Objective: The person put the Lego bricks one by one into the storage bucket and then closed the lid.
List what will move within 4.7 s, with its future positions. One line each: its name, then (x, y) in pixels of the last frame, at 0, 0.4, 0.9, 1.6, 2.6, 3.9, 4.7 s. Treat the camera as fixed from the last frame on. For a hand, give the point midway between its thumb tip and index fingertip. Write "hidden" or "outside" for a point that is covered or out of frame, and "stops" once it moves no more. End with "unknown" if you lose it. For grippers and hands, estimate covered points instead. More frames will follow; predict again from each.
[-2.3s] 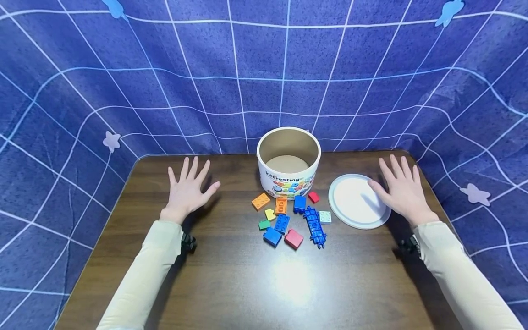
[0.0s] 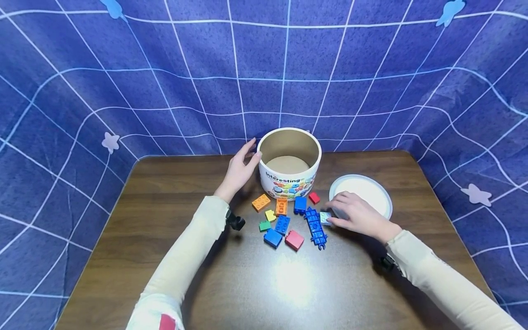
light blue square brick: (326, 218) (326, 218) (327, 211) (327, 182) (304, 148) (293, 164) (293, 164)
right hand: (321, 214) (321, 218) (323, 211) (325, 183) (301, 150) (285, 147) (310, 162)

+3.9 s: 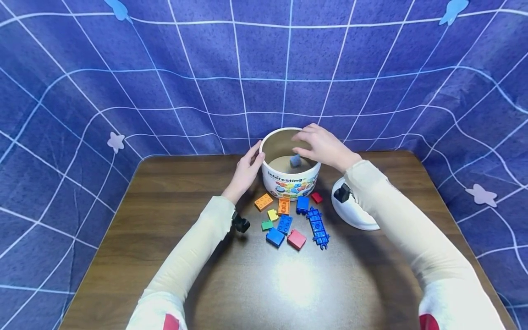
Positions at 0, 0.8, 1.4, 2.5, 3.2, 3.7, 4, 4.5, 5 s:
small red brick: (317, 197) (317, 197) (317, 197) (316, 198) (320, 197) (329, 190) (333, 182) (331, 159) (311, 139)
right hand: (288, 146) (312, 162) (318, 188) (310, 199) (315, 198) (324, 191) (328, 184) (327, 162) (306, 142)

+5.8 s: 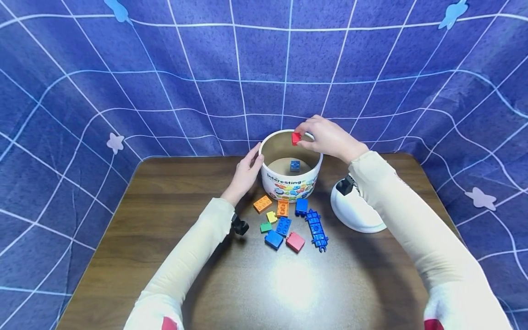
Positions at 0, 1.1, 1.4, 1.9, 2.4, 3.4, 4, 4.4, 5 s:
small red brick: (296, 138) (274, 165) stops
right hand: (291, 141) (286, 146) (289, 153) (297, 165) (304, 177) (310, 209) (310, 222) stops

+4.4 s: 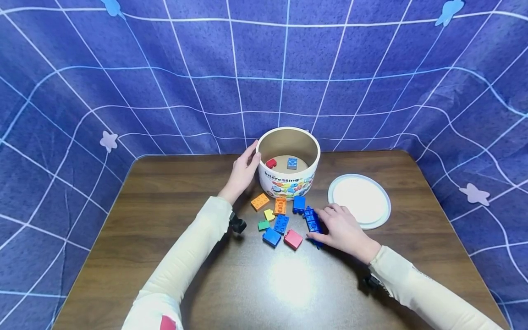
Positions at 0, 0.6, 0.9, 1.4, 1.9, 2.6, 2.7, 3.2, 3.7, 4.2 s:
long blue chassis brick: (313, 225) (314, 224) (315, 220) (320, 214) (325, 206) (321, 174) (320, 169) (311, 148) (300, 135) (291, 136)
right hand: (306, 223) (305, 221) (308, 219) (317, 216) (319, 208) (318, 176) (317, 172) (309, 151) (297, 138) (289, 138)

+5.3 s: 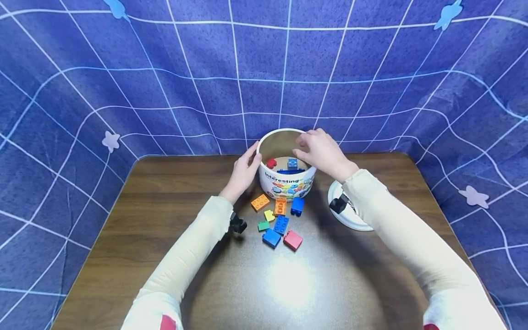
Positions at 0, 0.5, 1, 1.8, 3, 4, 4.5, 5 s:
blue square brick: (297, 206) (297, 206) (297, 206) (297, 206) (297, 206) (302, 207) (304, 206) (306, 198)
right hand: (290, 148) (296, 160) (302, 174) (302, 201) (294, 205) (298, 207) (300, 205) (303, 199)

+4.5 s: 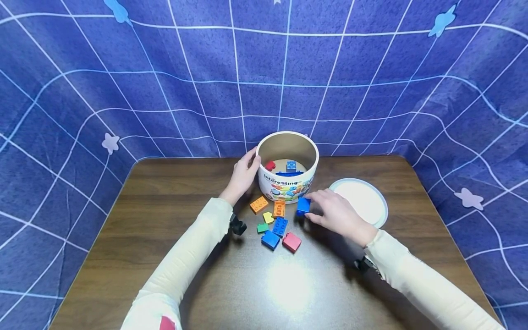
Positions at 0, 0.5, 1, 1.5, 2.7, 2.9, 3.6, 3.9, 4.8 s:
blue square brick: (303, 207) (305, 199) (304, 188) (299, 175) (290, 147) (289, 146) (277, 171) stops
right hand: (299, 206) (301, 200) (300, 189) (296, 176) (288, 148) (286, 147) (284, 149) (287, 152) (294, 168)

